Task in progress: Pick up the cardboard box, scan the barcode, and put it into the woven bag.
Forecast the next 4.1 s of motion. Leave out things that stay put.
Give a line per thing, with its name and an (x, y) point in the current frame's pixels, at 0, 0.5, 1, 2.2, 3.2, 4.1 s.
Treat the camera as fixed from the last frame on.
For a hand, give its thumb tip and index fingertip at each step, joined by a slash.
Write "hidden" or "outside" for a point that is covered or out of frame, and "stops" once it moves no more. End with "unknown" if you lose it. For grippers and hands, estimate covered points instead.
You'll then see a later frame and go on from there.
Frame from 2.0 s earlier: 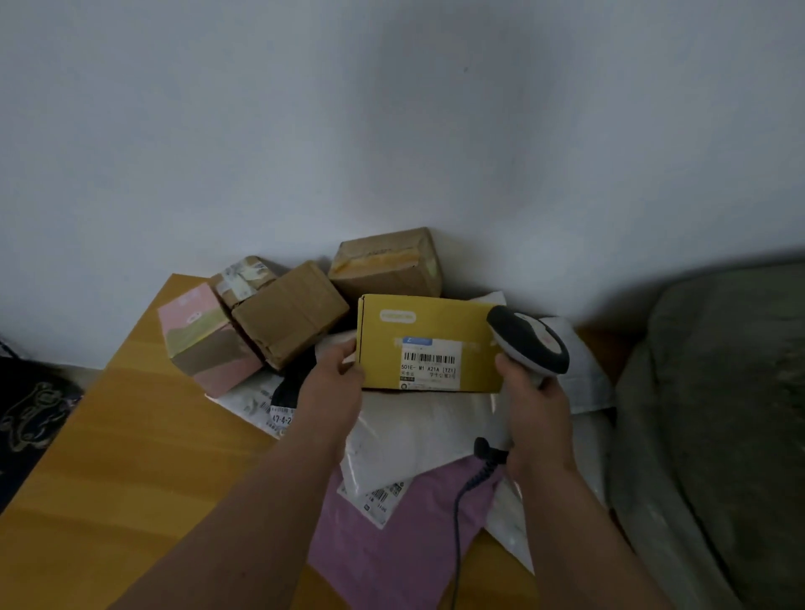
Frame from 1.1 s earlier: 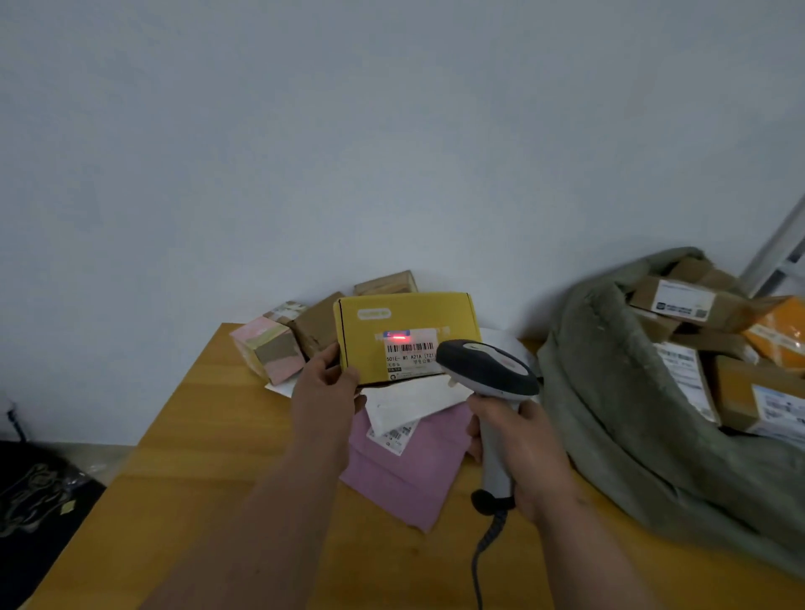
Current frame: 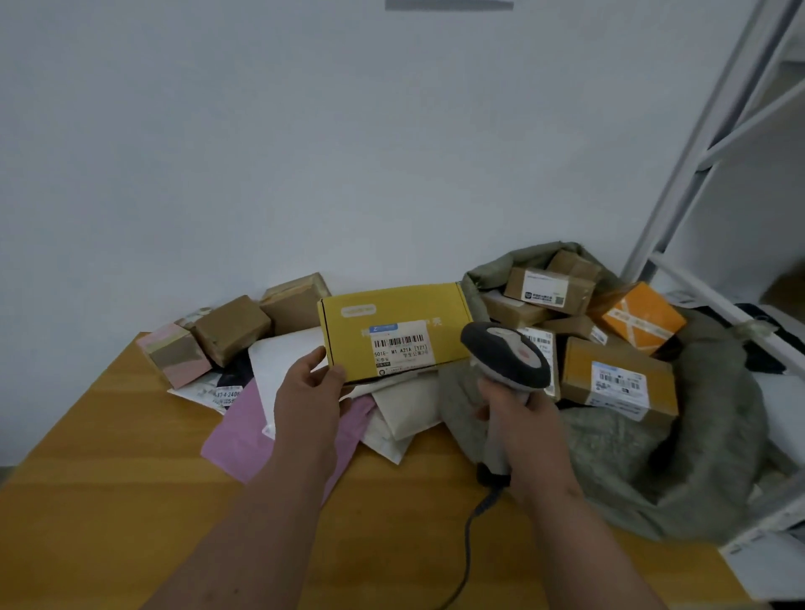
handheld barcode scanner: (506, 374) (617, 407) (751, 412) (581, 354) (251, 355) (149, 328)
flat yellow box: (395, 331) (504, 345) (610, 362) (583, 350) stops
left hand: (339, 364)/(325, 344) (428, 351)/(425, 342) (523, 354)/(506, 337) (438, 348)/(419, 329) (140, 398)/(129, 395) (137, 343)/(129, 357)
right hand: (480, 374)/(484, 378) (576, 389)/(593, 387) (700, 378)/(717, 395) (556, 345)/(552, 356) (230, 360)/(236, 365) (133, 338)/(142, 320)

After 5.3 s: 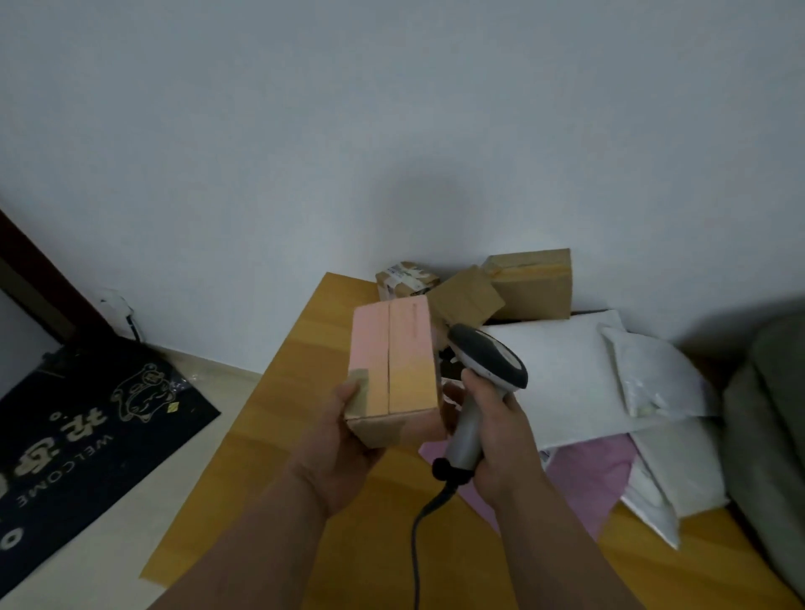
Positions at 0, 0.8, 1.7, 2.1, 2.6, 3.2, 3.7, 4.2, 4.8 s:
handheld barcode scanner: (483, 377) (543, 439) (463, 496) (533, 511) outside outside outside outside outside
pink taped box: (395, 370) (428, 399) (379, 364) (418, 373) (649, 391) outside outside outside outside
left hand: (359, 384)/(388, 385) (438, 475)/(400, 425) (340, 389)/(330, 357) (393, 399)/(379, 365) (708, 434)/(660, 414) outside outside outside outside
right hand: (459, 375)/(460, 373) (508, 439)/(513, 430) (448, 559)/(452, 549) (507, 566)/(513, 552) outside outside outside outside outside

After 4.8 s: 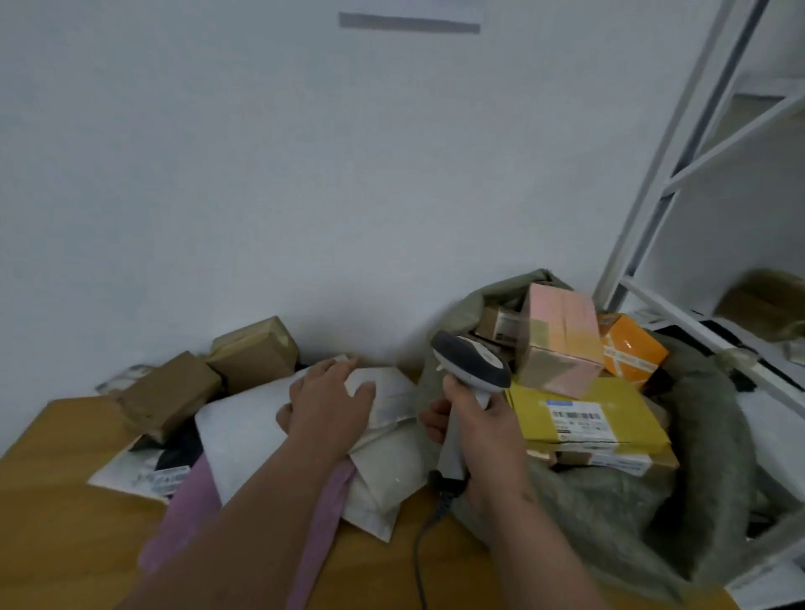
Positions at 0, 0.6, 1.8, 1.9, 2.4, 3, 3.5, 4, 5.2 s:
handheld barcode scanner: (468, 380) (265, 431) (246, 400) (241, 398) (167, 444) (221, 490) (324, 543) (366, 569) (587, 534)
brown box with red-marked label: (167, 394) (167, 394) (160, 373) (157, 374) (102, 441) (163, 474) (223, 453) (244, 466) (459, 450)
left hand: (368, 374)/(355, 351) (171, 463)/(150, 446) (157, 385)/(128, 376) (134, 384)/(136, 391) (52, 468)/(88, 463) (118, 537)/(127, 482) (209, 513)/(193, 473) (233, 533)/(206, 488) (438, 515)/(401, 428)
right hand: (446, 378)/(445, 385) (240, 437)/(244, 445) (229, 404)/(233, 407) (220, 403)/(225, 405) (132, 448)/(152, 441) (187, 493)/(201, 488) (297, 574)/(299, 581) (339, 605)/(339, 604) (549, 525)/(566, 517)

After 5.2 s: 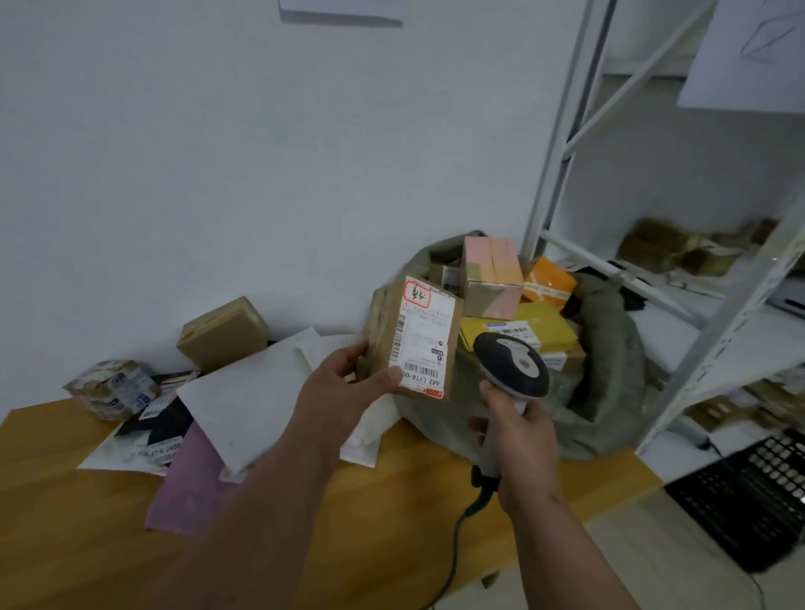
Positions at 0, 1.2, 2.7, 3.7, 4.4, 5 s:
handheld barcode scanner: (509, 380) (618, 310) (731, 216) (619, 330) (409, 351) (271, 335)
brown box with red-marked label: (416, 337) (576, 273) hidden hidden hidden hidden
gray-green woven bag: (528, 371) (528, 371) (644, 304) (598, 360) (498, 375) (498, 375)
left hand: (406, 371)/(372, 338) (593, 282)/(544, 259) (674, 249)/(663, 256) (546, 386)/(539, 361) (367, 408)/(340, 406) (205, 399)/(187, 393)
right hand: (484, 379)/(496, 374) (607, 309)/(604, 314) (710, 216)/(722, 206) (596, 335)/(604, 353) (393, 368)/(404, 373) (255, 341)/(262, 344)

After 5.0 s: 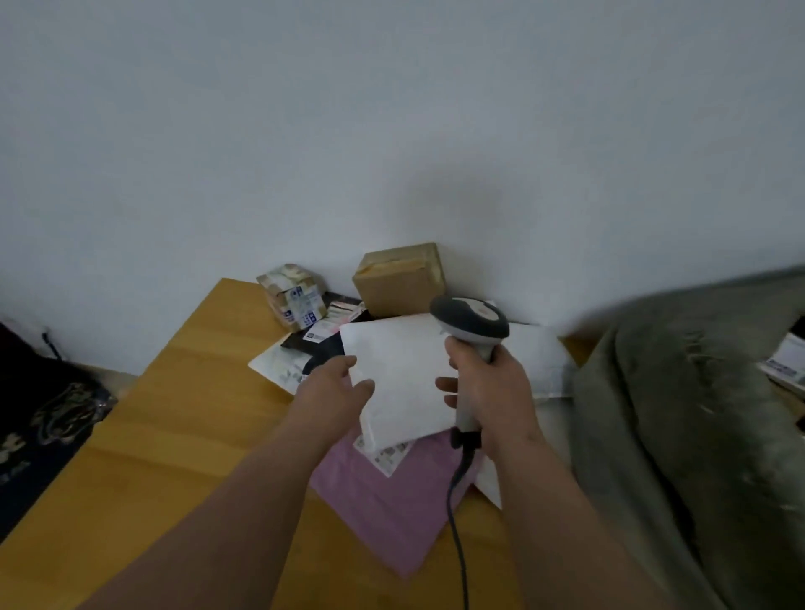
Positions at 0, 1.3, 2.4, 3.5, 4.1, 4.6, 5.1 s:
handheld barcode scanner: (469, 337) (468, 275) (448, 380) (607, 505) (742, 607) outside outside
brown box with blue-marked label: (400, 279) (394, 298) (348, 386) (418, 387) (462, 419) (557, 401) outside
left hand: (369, 377)/(353, 355) (350, 261)/(357, 275) (272, 429)/(278, 380) (408, 493)/(360, 427) (486, 556)/(417, 473) (590, 567)/(514, 460) outside
right hand: (448, 338)/(453, 343) (449, 271)/(461, 272) (411, 361)/(426, 368) (576, 504)/(547, 516) (691, 593)/outside (750, 583)/(737, 561) outside

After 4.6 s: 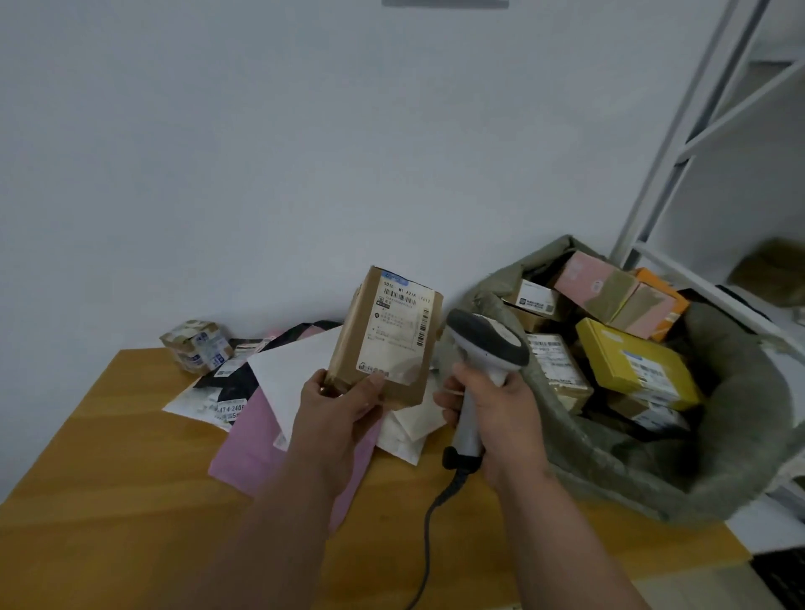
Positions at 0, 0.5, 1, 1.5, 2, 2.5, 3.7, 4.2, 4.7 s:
handheld barcode scanner: (483, 357) (619, 330) (612, 314) (595, 284) (560, 284) (522, 343) (291, 345) (253, 325) (218, 305)
brown box with blue-marked label: (386, 336) (539, 298) (537, 319) (528, 298) (501, 294) (524, 307) (524, 307) hidden hidden
gray-green woven bag: (623, 396) (623, 396) (623, 396) (619, 371) (613, 368) (549, 396) stops
left hand: (384, 380)/(359, 366) (527, 320)/(495, 300) (518, 303)/(505, 317) (488, 263)/(487, 276) (484, 286)/(459, 270) (442, 310)/(417, 294) (219, 376)/(207, 373) (191, 358)/(172, 361) (179, 328)/(164, 325)
right hand: (454, 365)/(456, 364) (559, 327)/(597, 317) (578, 328)/(601, 324) (567, 305)/(581, 303) (537, 297)/(550, 291) (496, 355)/(514, 346) (275, 360)/(278, 367) (240, 335)/(242, 339) (206, 314)/(210, 316)

